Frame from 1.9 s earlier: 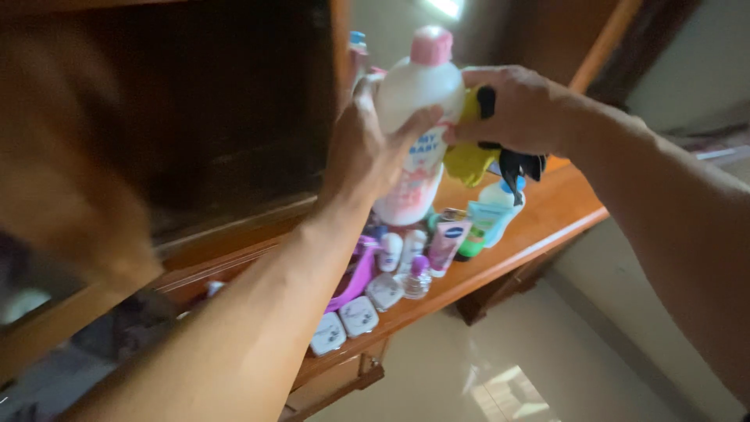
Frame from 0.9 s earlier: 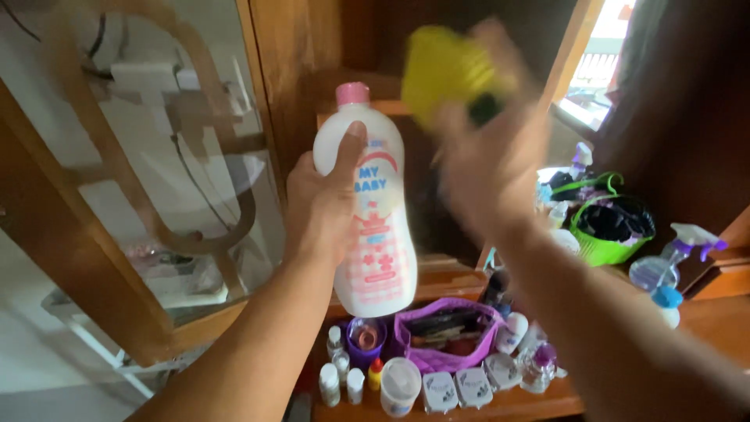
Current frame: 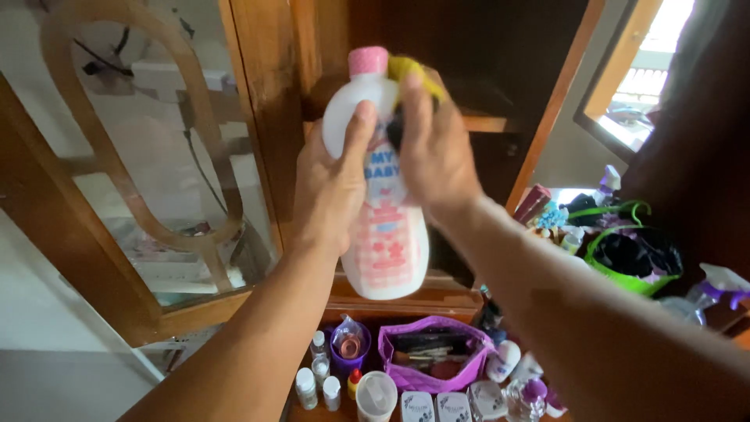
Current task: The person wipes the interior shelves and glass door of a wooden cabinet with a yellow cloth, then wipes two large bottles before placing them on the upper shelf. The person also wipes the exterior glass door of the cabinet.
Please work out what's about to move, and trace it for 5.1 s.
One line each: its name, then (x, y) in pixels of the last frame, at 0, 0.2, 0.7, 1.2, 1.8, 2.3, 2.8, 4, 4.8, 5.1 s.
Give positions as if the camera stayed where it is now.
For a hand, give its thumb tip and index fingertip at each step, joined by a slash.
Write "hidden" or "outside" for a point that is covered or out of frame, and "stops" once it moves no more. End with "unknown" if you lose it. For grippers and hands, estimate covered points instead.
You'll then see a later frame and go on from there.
large white baby powder bottle with pink cap: (380, 178) (371, 174) (364, 164) (358, 122) (344, 108) (380, 95) (377, 98) (373, 134) (336, 197) (288, 207)
yellow and black cloth: (412, 96) (401, 102) (382, 86) (385, 107) (377, 117) (419, 14) (410, 27) (393, 57) (378, 104) (282, 120)
left hand: (363, 109)/(359, 114) (361, 103)/(360, 115) (361, 99)/(353, 102) (348, 51)/(351, 62) outside/(344, 34) (345, 2)/(363, 67) outside/(387, 13) (332, 46)/(391, 72) (279, 109)/(345, 126) (219, 107)/(320, 119)
right hand: (400, 88)/(393, 76) (399, 119)/(406, 99) (387, 103)/(399, 97) (374, 122)/(409, 69) (369, 108)/(399, 59) outside (395, 30)/outside (393, 60)/(404, 31) (368, 105)/(362, 111) (266, 136)/(311, 61)

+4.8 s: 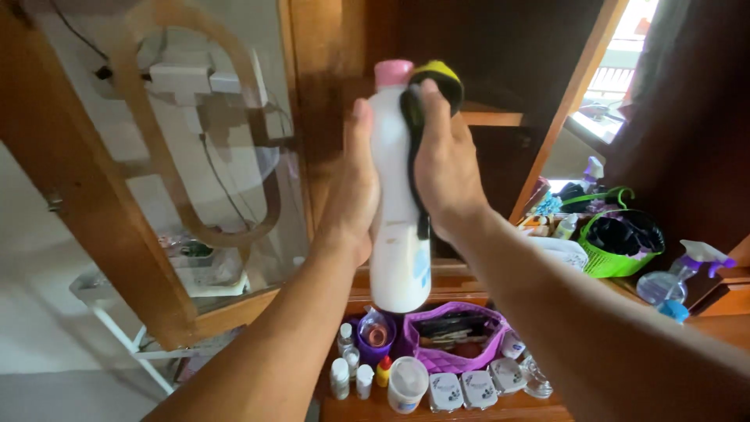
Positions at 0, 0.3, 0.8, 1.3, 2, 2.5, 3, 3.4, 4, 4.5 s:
large white baby powder bottle with pink cap: (397, 190) (364, 200) (377, 196) (388, 180) (373, 163) (389, 187) (399, 176) (422, 190) (398, 146) (400, 159)
yellow and black cloth: (428, 103) (374, 120) (402, 107) (427, 91) (411, 119) (427, 97) (436, 128) (420, 26) (434, 69) (440, 95)
left hand: (356, 111)/(394, 125) (315, 112)/(380, 119) (327, 106)/(390, 110) (333, 95)/(375, 95) (350, 85)/(349, 97) (355, 94)/(362, 102) (372, 80)/(375, 87) (392, 91)/(410, 103) (362, 45)/(376, 66) (364, 63)/(370, 81)
right hand: (426, 104)/(407, 110) (362, 135)/(399, 67) (390, 106)/(408, 67) (421, 88)/(413, 68) (410, 151)/(441, 76) (417, 102)/(446, 43) (423, 180)/(466, 91) (421, 23)/(399, 41) (414, 84)/(428, 64) (421, 110)/(442, 72)

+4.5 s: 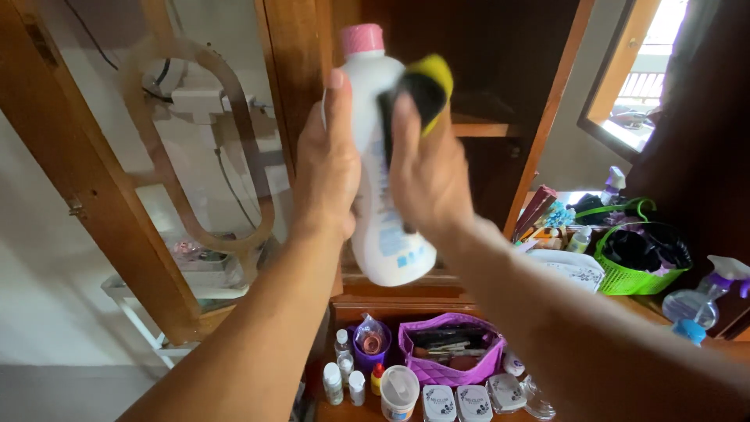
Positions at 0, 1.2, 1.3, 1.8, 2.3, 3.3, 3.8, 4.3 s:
large white baby powder bottle with pink cap: (377, 159) (395, 142) (394, 131) (409, 122) (396, 164) (384, 238) (385, 241) (386, 153)
yellow and black cloth: (420, 100) (430, 187) (432, 179) (445, 110) (439, 89) (414, 147) (409, 153) (408, 265)
left hand: (334, 68)/(356, 85) (337, 51)/(377, 76) (335, 43)/(376, 69) (386, 72)/(390, 81) (362, 95)/(397, 109) (350, 164)/(376, 169) (346, 167)/(371, 175) (330, 77)/(369, 95)
right hand: (397, 114)/(425, 79) (408, 191)/(405, 180) (407, 182)/(408, 170) (412, 118)/(429, 95) (419, 84)/(400, 96) (393, 142)/(391, 164) (396, 144)/(382, 172) (440, 208)/(406, 241)

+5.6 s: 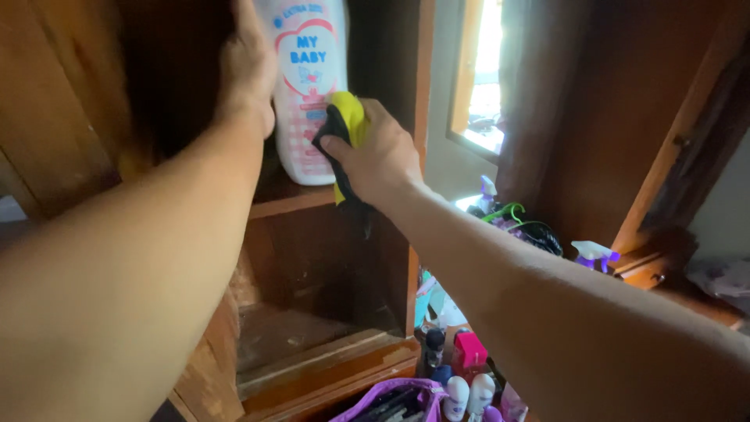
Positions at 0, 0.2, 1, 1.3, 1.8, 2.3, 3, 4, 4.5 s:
large white baby powder bottle with pink cap: (308, 73) (314, 64) (325, 67) (336, 73) (336, 76) (338, 67) (342, 61) (302, 70) (302, 70)
yellow and black cloth: (341, 138) (347, 139) (338, 164) (340, 161) (341, 160) (342, 157) (342, 152) (166, 262) outside
left hand: outside/(285, 29) (277, 45)/(301, 75) (317, 156)/(287, 122) (314, 162)/(308, 129) (324, 166)/(314, 132) (333, 167)/(322, 135) (328, 177)/(314, 156) (56, 285)/(31, 288) outside
right hand: (323, 143)/(353, 104) (328, 153)/(357, 115) (348, 190)/(336, 134) (345, 179)/(342, 131) (344, 171)/(342, 133) (348, 163)/(352, 133) (344, 162)/(349, 136) (189, 214)/(182, 219) outside

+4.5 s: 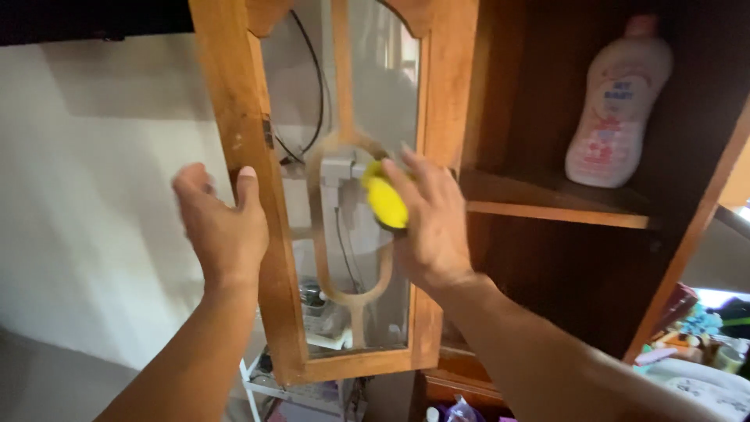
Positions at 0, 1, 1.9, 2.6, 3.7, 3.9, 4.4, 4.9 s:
yellow and black cloth: (387, 197) (319, 117) (326, 75) (347, 206) (323, 302) (349, 333) (340, 134) (332, 77)
wooden cabinet door with glass pane: (347, 170) (370, 171) (371, 167) (370, 157) (362, 174) (363, 170) (365, 160) (360, 159)
left hand: (247, 170)/(200, 163) (263, 179)/(250, 192) (264, 181)/(251, 198) (253, 184)/(249, 196) (246, 233)/(256, 242) (246, 234)/(255, 247) (252, 229)/(261, 236) (248, 235)/(258, 243)
right hand: (397, 195)/(396, 148) (305, 167)/(320, 83) (315, 126)/(309, 45) (344, 244)/(325, 188) (326, 343)/(304, 288) (366, 368)/(321, 323) (319, 167)/(326, 110) (331, 91)/(341, 80)

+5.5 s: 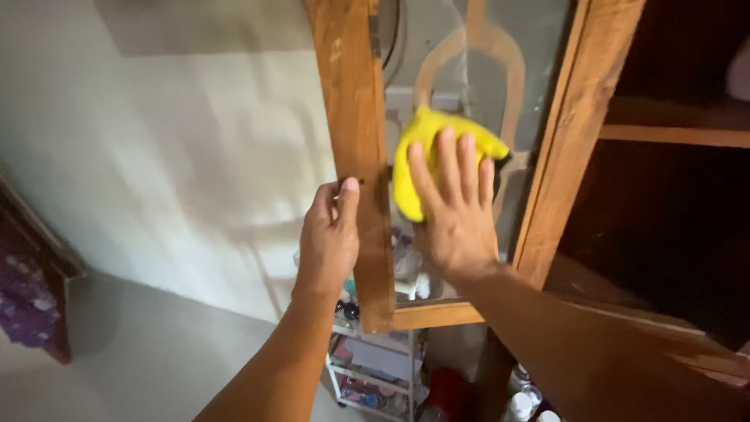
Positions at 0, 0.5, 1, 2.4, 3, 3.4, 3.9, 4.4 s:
yellow and black cloth: (445, 162) (437, 294) (472, 263) (454, 210) (432, 302) (461, 298) (544, 310) (670, 325)
wooden cabinet door with glass pane: (466, 82) (461, 96) (461, 79) (459, 85) (455, 93) (468, 99) stops
left hand: (352, 182)/(354, 189) (346, 182)/(348, 188) (338, 180)/(342, 194) (334, 184)/(337, 194) (337, 184)/(337, 183) (378, 254)/(379, 261) (539, 284)/(532, 291) (648, 289)/(656, 291)
right hand: (423, 214)/(423, 144) (465, 325)/(408, 285) (509, 300)/(458, 250) (476, 253)/(436, 197) (449, 328)/(415, 297) (488, 268)/(458, 280) (644, 263)/(638, 244) (686, 336)/(651, 351)

